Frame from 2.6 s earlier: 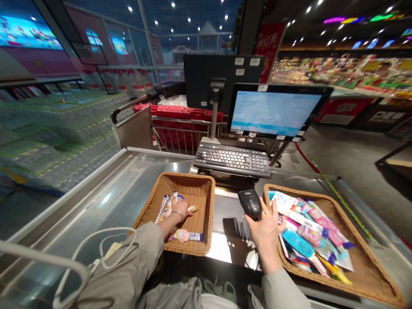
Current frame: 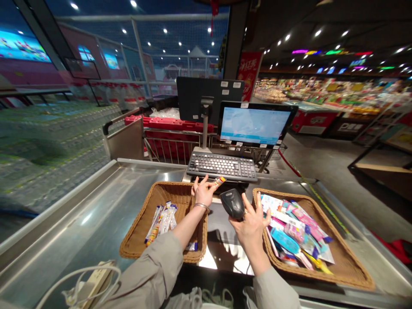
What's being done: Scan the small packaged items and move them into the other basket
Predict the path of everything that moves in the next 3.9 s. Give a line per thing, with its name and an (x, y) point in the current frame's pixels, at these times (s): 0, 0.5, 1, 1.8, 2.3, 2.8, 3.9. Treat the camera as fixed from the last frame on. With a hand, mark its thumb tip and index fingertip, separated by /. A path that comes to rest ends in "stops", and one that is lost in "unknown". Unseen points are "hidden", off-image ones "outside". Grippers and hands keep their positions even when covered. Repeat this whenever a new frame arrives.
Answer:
black handheld barcode scanner: (232, 204) (247, 206) (271, 212) (314, 228) (339, 241) (334, 238) (238, 201)
orange wrapped candy stick: (218, 182) (227, 185) (248, 190) (277, 205) (295, 216) (311, 214) (311, 214)
left hand: (216, 186)/(216, 186) (225, 186)/(225, 187) (244, 192)/(244, 192) (272, 205)/(272, 204) (290, 214)/(292, 213) (286, 207)/(297, 200) (200, 200)/(202, 191)
right hand: (234, 214)/(234, 211) (247, 214)/(249, 211) (267, 219)/(273, 218) (308, 234)/(317, 230) (333, 245)/(347, 243) (328, 243)/(341, 240) (238, 207)/(240, 204)

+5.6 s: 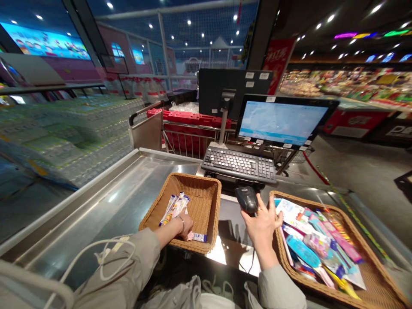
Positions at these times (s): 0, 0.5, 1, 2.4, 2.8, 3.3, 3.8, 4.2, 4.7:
black handheld barcode scanner: (247, 201) (247, 200) (248, 201) (252, 204) (254, 205) (253, 206) stops
pink and yellow wrapped lollipop: (189, 235) (188, 236) (188, 233) (195, 219) (194, 216) (194, 215) (195, 217) (198, 216) (201, 207)
left hand: (188, 243)/(186, 236) (186, 243)/(186, 234) (183, 237)/(186, 232) (196, 223)/(196, 215) (197, 214)/(195, 209) (191, 210)/(192, 203) (191, 217)/(194, 211) (192, 218)/(193, 213) (193, 211)/(197, 206)
right hand: (245, 207)/(248, 204) (246, 207)/(249, 203) (246, 208)/(249, 204) (251, 211)/(254, 205) (252, 212)/(256, 206) (252, 213)/(256, 207) (256, 216)/(259, 210) stops

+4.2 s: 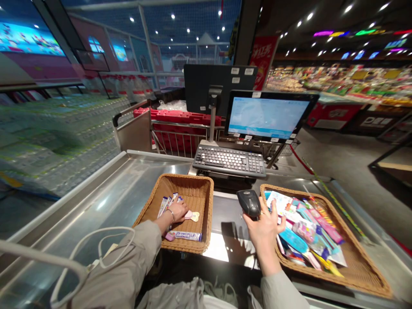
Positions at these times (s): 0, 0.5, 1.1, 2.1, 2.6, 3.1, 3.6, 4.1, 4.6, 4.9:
black handheld barcode scanner: (249, 203) (247, 204) (241, 201) (235, 201) (233, 202) (232, 203) (233, 203) (243, 201) (264, 205) (279, 211)
pink and yellow wrapped lollipop: (192, 215) (195, 207) (201, 195) (209, 184) (214, 183) (216, 183) (217, 181) (222, 181) (239, 184) (251, 187)
left hand: (186, 219)/(187, 214) (187, 212)/(190, 206) (195, 201)/(197, 195) (202, 190)/(203, 184) (208, 188)/(208, 183) (209, 187)/(210, 183) (211, 187)/(212, 181) (215, 186)/(217, 180) (230, 188)/(234, 182) (241, 191)/(245, 185)
right hand: (249, 211)/(252, 204) (247, 211)/(250, 206) (242, 209)/(244, 207) (238, 209)/(238, 205) (235, 211)/(235, 207) (235, 212)/(234, 208) (236, 212)/(235, 205) (244, 210)/(244, 207) (261, 212)/(264, 208) (275, 217)/(280, 214)

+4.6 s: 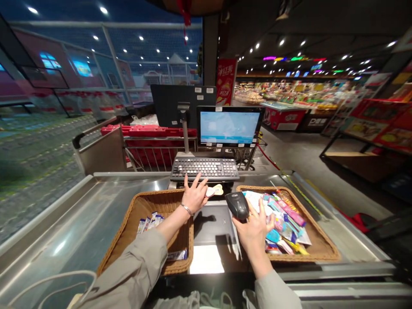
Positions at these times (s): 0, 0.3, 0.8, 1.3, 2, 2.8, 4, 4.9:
black handheld barcode scanner: (238, 206) (250, 209) (274, 216) (302, 227) (308, 229) (232, 201) (208, 206) (214, 205)
pink and yellow wrapped lollipop: (215, 191) (226, 191) (244, 196) (262, 199) (269, 199) hidden hidden hidden
left hand: (208, 196)/(210, 189) (218, 197)/(221, 190) (237, 200)/(239, 195) (256, 206)/(257, 199) (258, 202)/(262, 193) (187, 200)/(190, 194) (150, 235)/(150, 233) (164, 228)/(164, 226)
right hand: (236, 213)/(238, 209) (248, 215)/(252, 211) (270, 221)/(277, 217) (296, 231)/(305, 230) (300, 232)/(308, 233) (230, 207)/(233, 202) (206, 213)/(209, 208) (213, 212)/(217, 203)

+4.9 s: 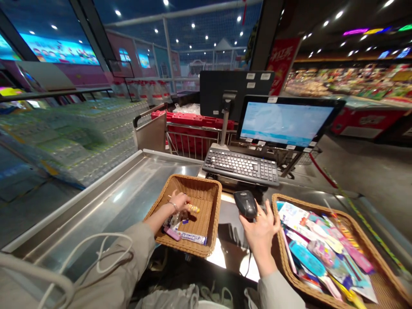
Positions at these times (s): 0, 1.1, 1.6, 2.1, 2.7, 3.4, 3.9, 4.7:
black handheld barcode scanner: (245, 205) (243, 208) (238, 207) (237, 207) (238, 207) (243, 207) (261, 211) (300, 230)
yellow wrapped candy stick: (191, 209) (215, 187) (219, 184) (223, 185) (226, 186) (229, 185) (242, 187) (280, 197)
left hand: (190, 210)/(190, 208) (212, 190)/(212, 190) (217, 189)/(217, 189) (221, 189)/(221, 187) (223, 190)/(223, 188) (226, 188)/(226, 186) (237, 189)/(238, 187) (273, 198)/(274, 195)
right hand: (243, 212)/(249, 204) (243, 217)/(245, 217) (238, 217)/(241, 215) (238, 216)/(239, 215) (240, 218)/(240, 214) (243, 217)/(244, 212) (260, 220)/(263, 215) (295, 235)/(303, 234)

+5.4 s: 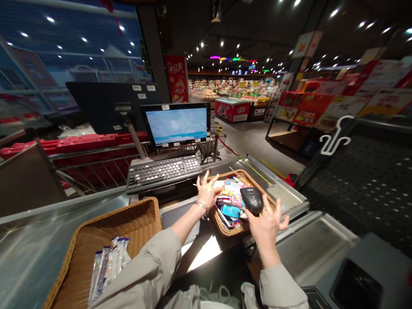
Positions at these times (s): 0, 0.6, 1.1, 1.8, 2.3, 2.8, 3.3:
black handheld barcode scanner: (252, 200) (261, 205) (235, 197) (190, 201) (179, 208) stops
yellow wrapped candy stick: (222, 186) (244, 187) stops
left hand: (222, 193)/(224, 190) (231, 190)/(238, 182) (211, 191)/(212, 180) (160, 214)/(157, 200) (115, 244)/(116, 228) (114, 279)/(114, 274) outside/(109, 300)
right hand: (248, 206)/(255, 201) (257, 209)/(265, 203) (232, 202)/(238, 196) (190, 208)/(193, 201) (177, 215)/(181, 208) (176, 217)/(180, 209) (175, 217)/(180, 209)

